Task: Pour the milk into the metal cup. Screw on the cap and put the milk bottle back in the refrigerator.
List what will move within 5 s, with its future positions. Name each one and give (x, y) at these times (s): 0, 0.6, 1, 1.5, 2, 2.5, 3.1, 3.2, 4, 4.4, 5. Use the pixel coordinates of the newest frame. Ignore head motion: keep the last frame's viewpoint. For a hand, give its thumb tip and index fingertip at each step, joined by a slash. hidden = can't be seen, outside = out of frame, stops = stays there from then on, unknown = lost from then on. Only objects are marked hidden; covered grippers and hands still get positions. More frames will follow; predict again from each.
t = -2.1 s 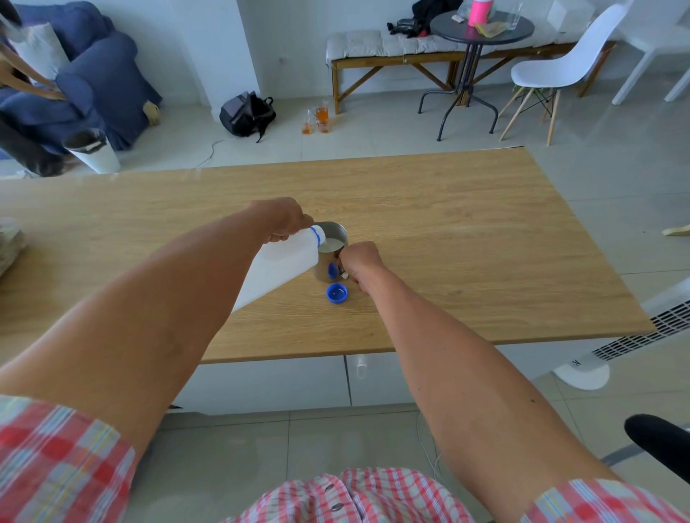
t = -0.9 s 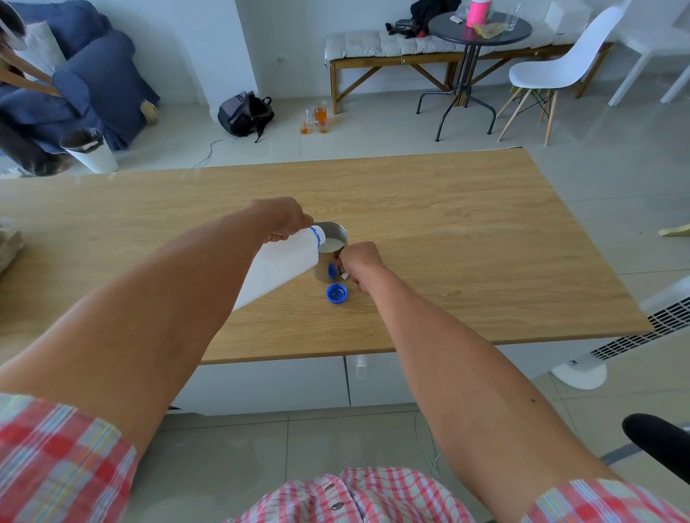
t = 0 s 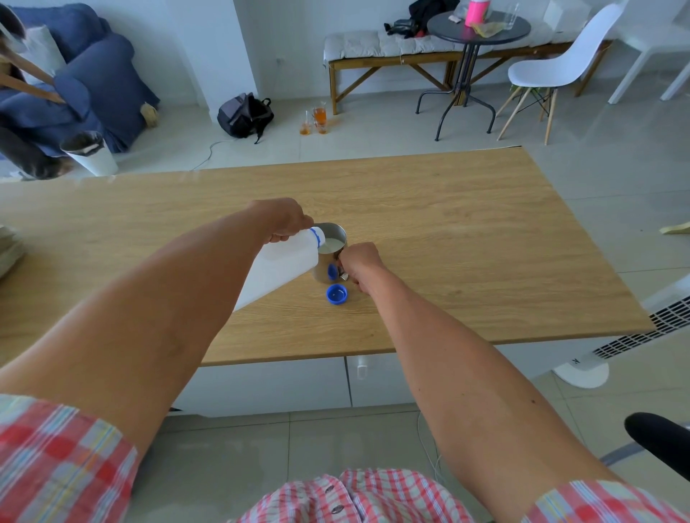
white plastic milk bottle: (274, 266) (261, 293) (252, 263) (263, 271) stops
blue bottle cap: (337, 293) (337, 293) (337, 293) (337, 293) (334, 295) (281, 223) (248, 220) (245, 221) (241, 218) (240, 216) (253, 221)
left hand: (302, 222)/(286, 236) (282, 228)/(271, 238) (222, 213)/(220, 241) (222, 248)/(227, 275) (225, 250)/(233, 277) (226, 249)/(231, 278) (226, 244)/(232, 277) (225, 244)/(232, 278) (219, 245)/(235, 277) (218, 243)/(230, 277) (225, 249)/(226, 276)
right hand: (347, 261)/(340, 262) (347, 262)/(340, 263) (348, 264)/(339, 270) (331, 306)/(349, 293) (323, 306)/(329, 301) (276, 245)/(279, 219) (259, 236)/(234, 221) (236, 238)/(248, 221) (228, 231)/(251, 222) (219, 225)/(249, 219) (315, 274)/(309, 300)

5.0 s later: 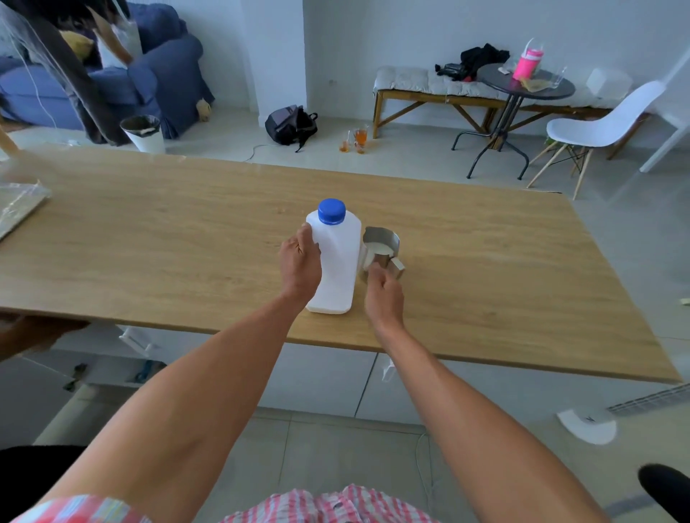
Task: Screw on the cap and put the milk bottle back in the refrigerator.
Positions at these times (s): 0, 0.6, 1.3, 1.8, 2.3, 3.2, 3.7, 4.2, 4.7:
white plastic milk bottle: (333, 260) (331, 254) (219, 304) outside hidden hidden hidden hidden hidden
blue bottle cap: (332, 210) (326, 199) (171, 243) outside hidden hidden hidden hidden hidden
left hand: (306, 230)/(304, 253) (299, 223)/(299, 256) (153, 282)/(182, 323) outside unknown
right hand: (375, 268)/(367, 290) (353, 251)/(334, 263) (251, 292)/(240, 312) outside unknown

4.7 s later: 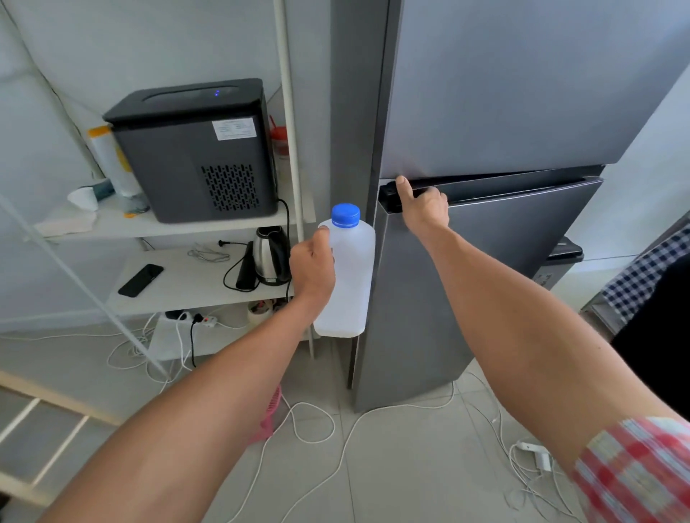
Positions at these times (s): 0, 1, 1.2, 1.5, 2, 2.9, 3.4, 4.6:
white plastic milk bottle: (345, 276) (438, 346) (472, 351) (512, 357) (541, 365) (547, 390) (547, 390) hidden
blue bottle cap: (345, 213) (460, 287) (493, 293) (514, 303) (519, 322) (577, 355) (577, 355) hidden
grey lower refrigerator door: (447, 297) (538, 349) (566, 356) (594, 350) (610, 343) (609, 341) (573, 338) (479, 293)
left hand: (324, 232)/(321, 259) (430, 291)/(430, 319) (460, 298)/(461, 321) (479, 307)/(497, 333) (495, 332)/(513, 342) (548, 378)/(561, 397) (520, 324)/(526, 335) (405, 214)/(388, 202)
right hand: (402, 176)/(421, 198) (642, 331)/(651, 321) outside outside outside outside outside (473, 242)/(475, 205)

